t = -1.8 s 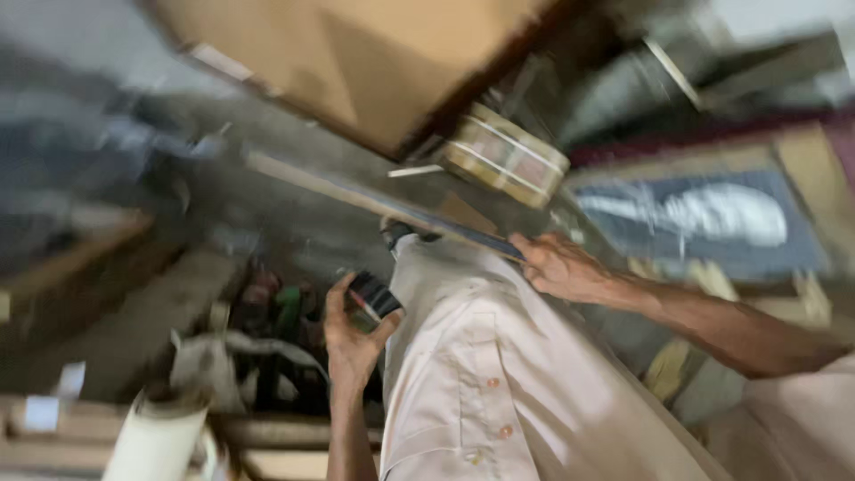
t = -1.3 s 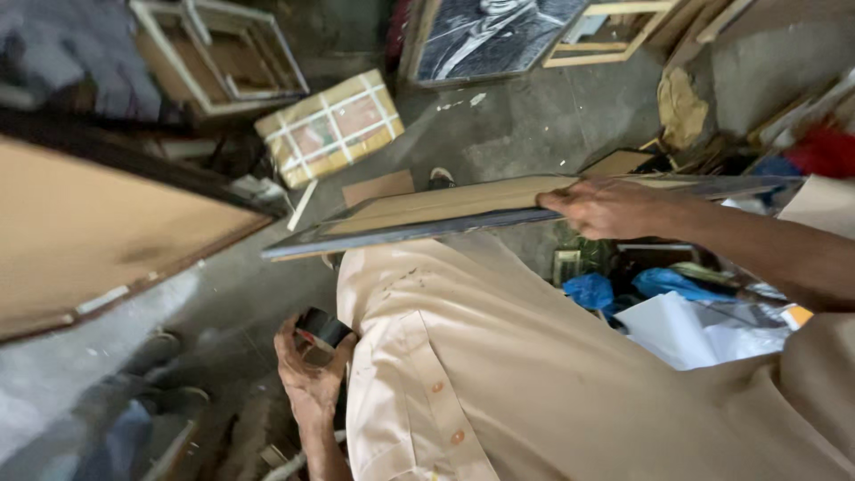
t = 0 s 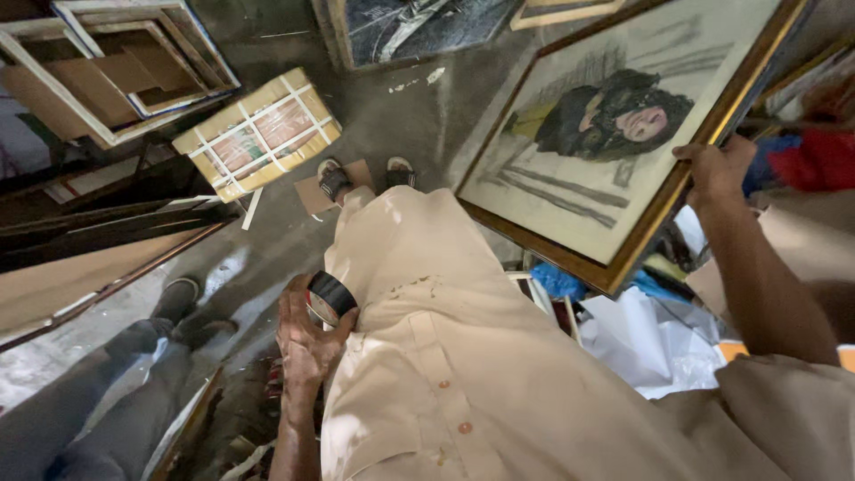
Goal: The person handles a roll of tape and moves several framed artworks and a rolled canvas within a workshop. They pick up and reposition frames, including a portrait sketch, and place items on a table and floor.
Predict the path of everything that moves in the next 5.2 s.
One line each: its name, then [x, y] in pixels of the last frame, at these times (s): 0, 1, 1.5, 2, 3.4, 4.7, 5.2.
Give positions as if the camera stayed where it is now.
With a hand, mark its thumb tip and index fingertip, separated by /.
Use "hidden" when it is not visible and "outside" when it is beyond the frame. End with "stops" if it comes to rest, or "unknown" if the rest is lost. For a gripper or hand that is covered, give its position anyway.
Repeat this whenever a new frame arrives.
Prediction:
black tape roll: [330, 299] [229, 290] [313, 264] [453, 286] [484, 376] [545, 335] [629, 266]
black and gold framed portrait with brown backing: [617, 123] [526, 16] outside outside stops
left hand: [354, 312]/[309, 272] [262, 298]/[197, 269] [348, 266]/[277, 249] [482, 277]/[418, 283] [511, 363]/[455, 378] [573, 328]/[520, 333] [656, 266]/[605, 263]
right hand: [681, 148]/[691, 140] outside outside outside [479, 225]/[451, 220] [523, 253]/[518, 249] [574, 223]/[564, 221]

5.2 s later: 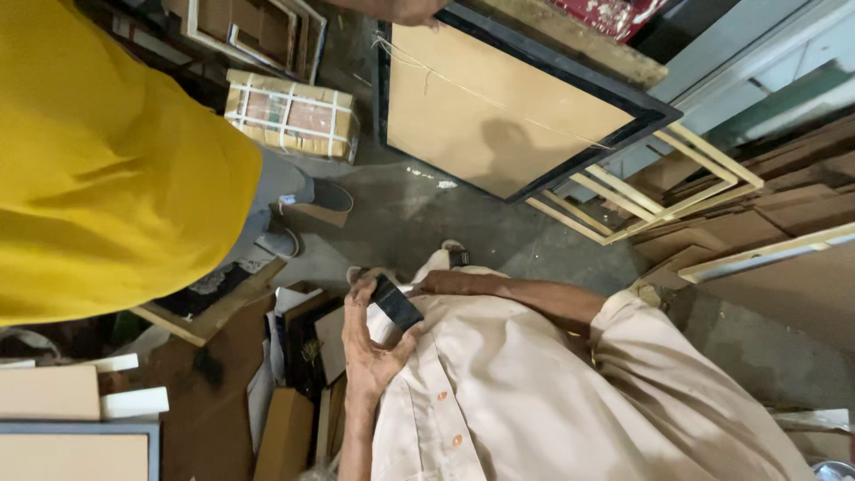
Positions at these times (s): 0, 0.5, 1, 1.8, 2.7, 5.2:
black tape roll: [393, 306] [413, 333] [420, 345] [415, 347] [428, 361] [413, 331]
left hand: [417, 328]/[373, 282] [439, 350]/[389, 314] [448, 357]/[397, 325] [446, 358]/[390, 330] [462, 374]/[404, 349] [434, 337]/[372, 315]
right hand: [417, 297]/[414, 294] [435, 313]/[430, 309] [444, 324]/[437, 321] [450, 319]/[440, 317] [384, 327]/[325, 293] unknown

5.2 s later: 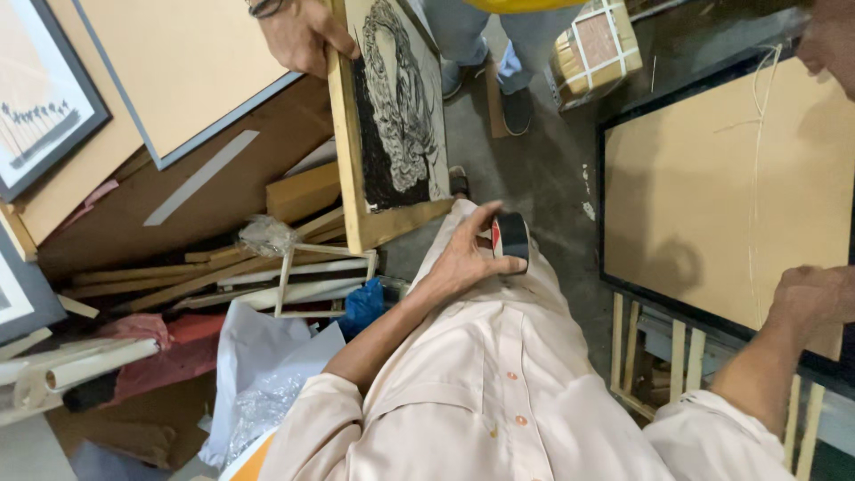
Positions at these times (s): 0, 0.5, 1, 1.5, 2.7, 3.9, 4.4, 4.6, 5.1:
black tape roll: [509, 242] [511, 234] [563, 263] [603, 285] [610, 409] [610, 384] [668, 359] [770, 320] outside
wooden board with sketch of a man in glasses: [391, 114] [391, 114] [375, 150] [398, 164] [635, 160] [661, 164] [665, 167] [650, 167] [646, 164]
left hand: [520, 264]/[498, 197] [529, 259]/[485, 195] [325, 162]/[302, 156] [329, 161]/[317, 153] [590, 184]/[578, 173] [632, 207]/[621, 194] [631, 202]/[618, 194] [617, 204]/[603, 192] [617, 204]/[599, 186]

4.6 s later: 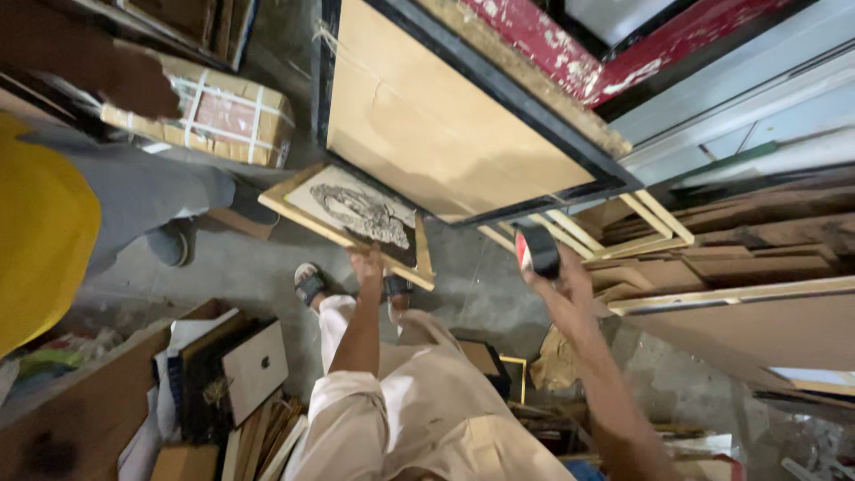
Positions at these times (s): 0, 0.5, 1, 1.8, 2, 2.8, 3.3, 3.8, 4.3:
black tape roll: [536, 253] [545, 33] [550, 33] [550, 33] hidden hidden hidden hidden hidden
wooden board with sketch of a man in glasses: [355, 218] [356, 214] [347, 227] [267, 373] outside outside outside outside outside
left hand: [381, 233]/[364, 234] [382, 230]/[357, 230] [363, 234]/[355, 241] [275, 405]/[265, 410] outside outside outside outside outside
right hand: [526, 272]/[538, 241] [527, 78]/[539, 39] [512, 121]/[544, 70] [401, 295]/[404, 273] [377, 297]/[385, 288] outside outside outside outside

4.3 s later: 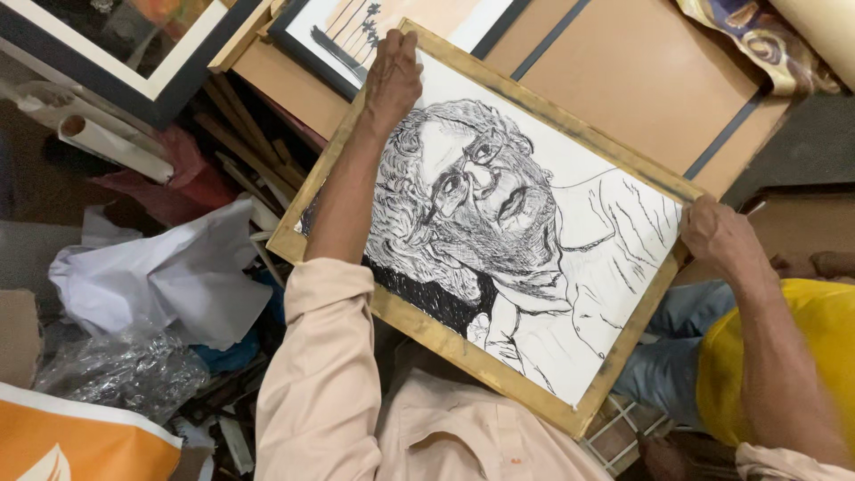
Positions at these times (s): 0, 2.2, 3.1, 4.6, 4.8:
left hand: [413, 68]/[413, 42] [315, 225]/[302, 214] [317, 238]/[301, 233] [299, 240]/[294, 230] [294, 234]/[289, 229]
right hand: [689, 211]/[702, 221] outside [834, 309]/[828, 310] [594, 420]/[601, 420] [582, 415]/[583, 419]

